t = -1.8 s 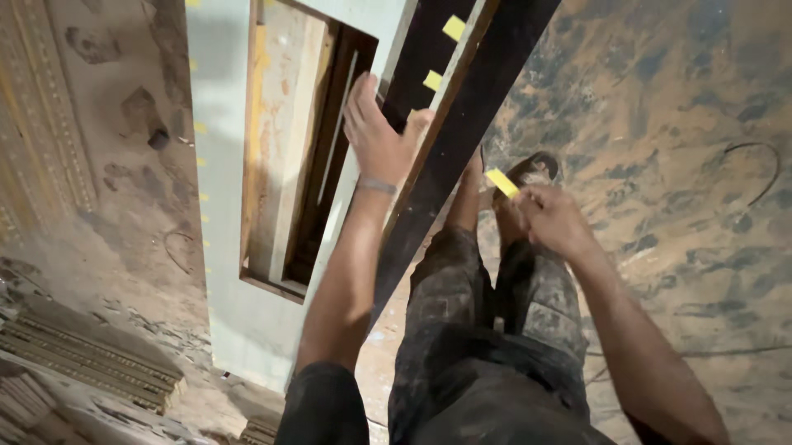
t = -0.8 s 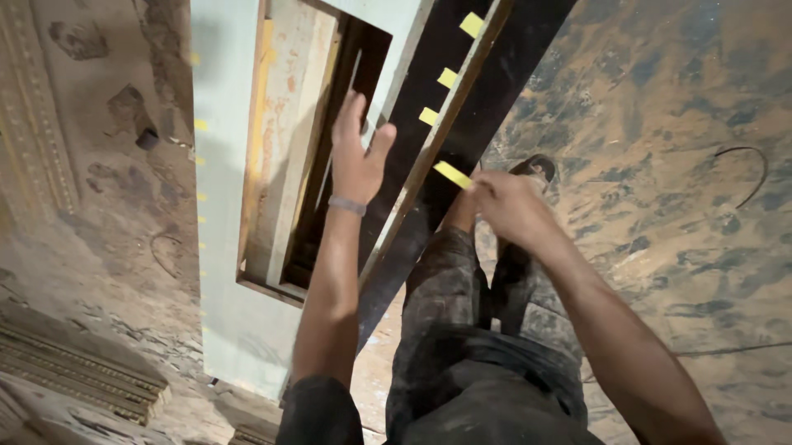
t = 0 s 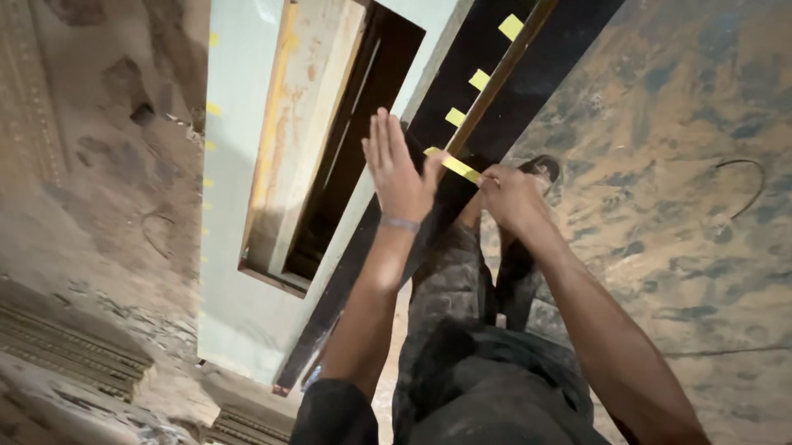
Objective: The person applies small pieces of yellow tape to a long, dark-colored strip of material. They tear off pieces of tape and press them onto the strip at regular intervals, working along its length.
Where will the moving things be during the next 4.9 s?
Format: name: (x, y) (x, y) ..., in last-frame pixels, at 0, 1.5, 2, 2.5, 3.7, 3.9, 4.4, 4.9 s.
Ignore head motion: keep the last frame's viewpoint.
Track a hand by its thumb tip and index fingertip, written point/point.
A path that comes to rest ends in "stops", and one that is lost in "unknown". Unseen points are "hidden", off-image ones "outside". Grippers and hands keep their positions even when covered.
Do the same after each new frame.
roll of yellow tape: (494, 188) (486, 180) (527, 202) (465, 181) (474, 163) (481, 164) (488, 192) (479, 171)
left hand: (447, 150)/(389, 112) (433, 131)/(381, 95) (432, 138)/(368, 94) (381, 130)/(375, 104) (399, 148)/(385, 130) (426, 177)/(429, 170) (436, 147)/(429, 129) (424, 125)/(403, 97)
right hand: (484, 177)/(483, 177) (467, 170)/(469, 173) (521, 199)/(520, 204) (454, 177)/(454, 187) (476, 154)/(471, 141) (481, 161)/(477, 146) (475, 188)/(479, 168) (467, 161)/(474, 155)

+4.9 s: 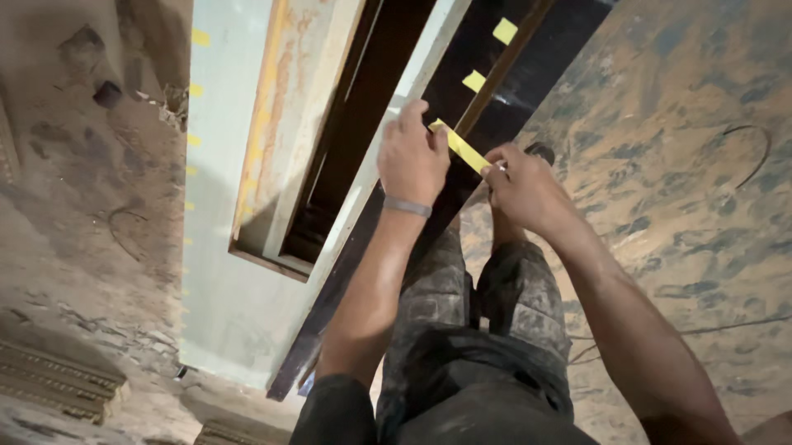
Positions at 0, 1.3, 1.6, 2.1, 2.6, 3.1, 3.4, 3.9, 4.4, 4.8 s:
roll of yellow tape: (499, 177) (493, 167) (498, 191) (497, 170) (511, 191) (463, 217) (485, 171) (494, 165) (481, 158) (507, 212)
left hand: (442, 130)/(421, 102) (446, 126)/(392, 95) (385, 121)/(394, 106) (395, 120)/(398, 112) (433, 112)/(404, 108) (364, 113)/(384, 107) (371, 108)/(390, 105) (422, 112)/(395, 107) (447, 125)/(388, 101) (441, 117)/(385, 98)
right hand: (487, 167)/(493, 161) (482, 155)/(483, 152) (472, 217)/(462, 210) (485, 159)/(482, 159) (508, 188)/(501, 194) (444, 240)/(437, 238) (473, 161)/(470, 164) (481, 153)/(483, 150) (472, 148)/(472, 148) (502, 204)/(501, 203)

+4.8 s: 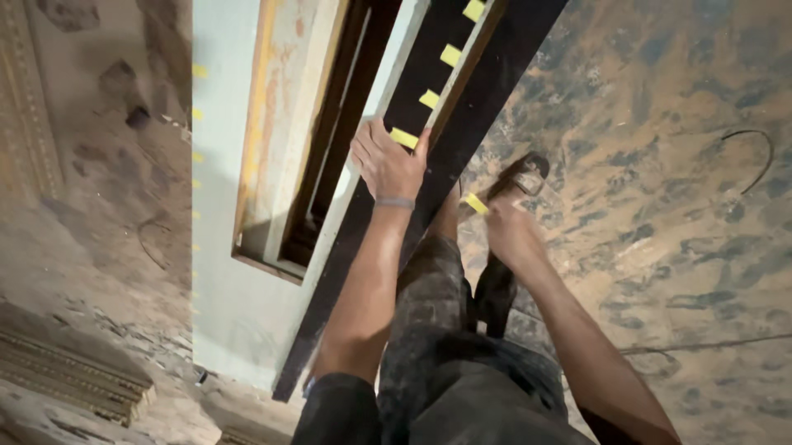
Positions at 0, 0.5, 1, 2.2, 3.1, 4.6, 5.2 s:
roll of yellow tape: (497, 219) (500, 217) (475, 186) (495, 209) (481, 169) (480, 167) (492, 205)
left hand: (427, 130)/(374, 114) (378, 116)/(373, 114) (448, 156)/(394, 119) (406, 104)/(362, 82) (418, 116)/(374, 87) (421, 120)/(369, 85) (435, 117)/(380, 88)
right hand: (493, 212)/(492, 211) (488, 211)/(488, 208) (468, 176)/(465, 173) (485, 197)/(484, 204) (467, 159)/(470, 156) (462, 149)/(465, 151) (477, 194)/(481, 207)

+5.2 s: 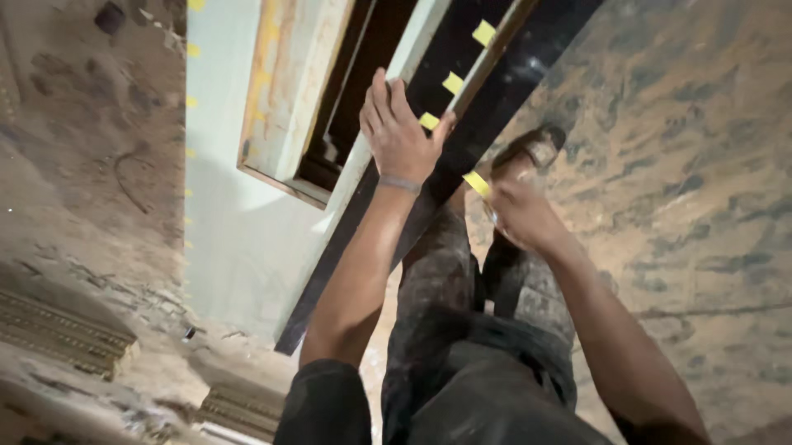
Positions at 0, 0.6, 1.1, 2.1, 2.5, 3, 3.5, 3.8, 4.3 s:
roll of yellow tape: (501, 208) (472, 164) (495, 162) (475, 179) (501, 193) (489, 192) (488, 227) (470, 202) (482, 180)
left hand: (451, 112)/(393, 75) (442, 136)/(395, 86) (452, 139)/(391, 83) (415, 120)/(380, 64) (436, 131)/(390, 80) (447, 145)/(396, 108) (420, 126)/(383, 85) (431, 167)/(384, 117) (441, 157)/(378, 109)
right hand: (487, 195)/(490, 209) (458, 150)/(461, 156) (488, 158)/(488, 159) (459, 167)/(458, 170) (488, 183)/(489, 183) (479, 181)/(480, 183) (476, 218)/(482, 226) (454, 192)/(458, 196) (479, 175)/(474, 174)

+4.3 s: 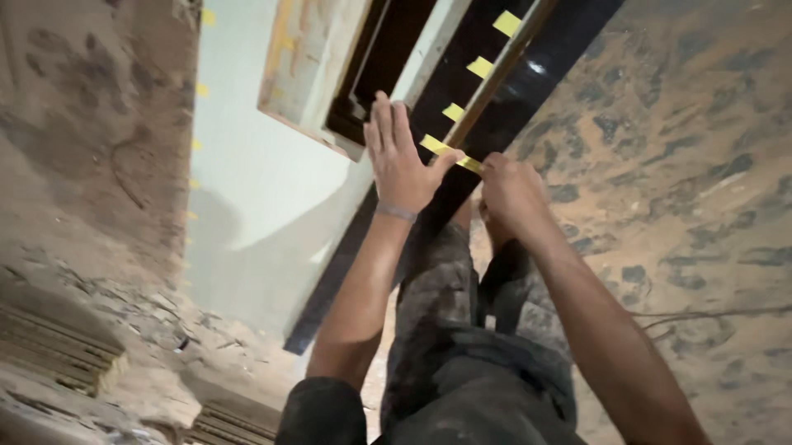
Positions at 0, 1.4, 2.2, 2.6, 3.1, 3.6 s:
roll of yellow tape: (496, 177) (490, 145) (559, 213) (478, 162) (493, 163) (517, 241)
left hand: (456, 153)/(395, 106) (421, 89)/(378, 45) (441, 113)/(377, 60) (415, 119)/(375, 74) (433, 118)/(386, 79) (435, 116)/(372, 89)
right hand: (493, 172)/(488, 171) (482, 143)/(480, 141) (553, 202)/(550, 202) (463, 150)/(467, 151) (479, 150)/(478, 150) (515, 232)/(520, 237)

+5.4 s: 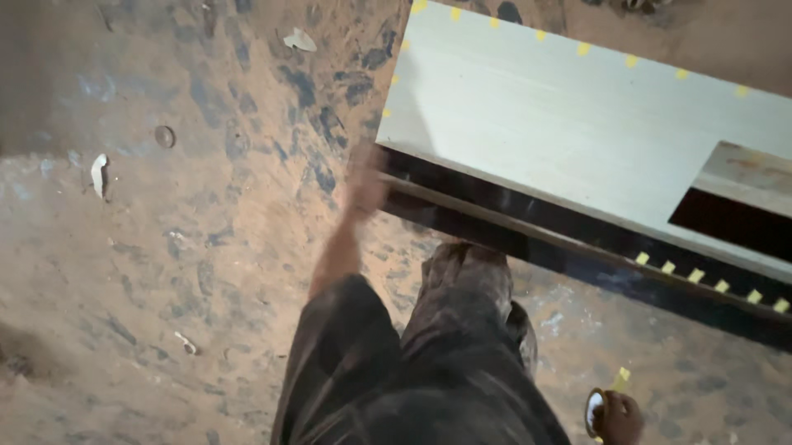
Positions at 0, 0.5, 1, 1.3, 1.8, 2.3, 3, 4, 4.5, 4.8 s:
roll of yellow tape: (598, 415) (568, 376) (531, 372) (503, 349) (470, 318) (439, 306) (556, 236) (522, 239) (546, 262) (568, 223)
left hand: (381, 177)/(378, 153) (432, 229)/(425, 220) (450, 261)/(459, 251) (331, 276)/(326, 267) (369, 151)/(356, 164) (459, 107)/(448, 114) (561, 181)/(565, 151) (556, 182)/(569, 139) (568, 164)/(577, 132) (573, 183)/(586, 142)
right hand: (600, 375)/(605, 375) (580, 348)/(576, 351) (533, 330)/(524, 337) (510, 322)/(505, 327) (484, 302)/(476, 302) (451, 291)/(445, 293) (561, 221)/(553, 226) (524, 237)/(518, 239) (552, 250)/(541, 259) (572, 210)/(563, 214)

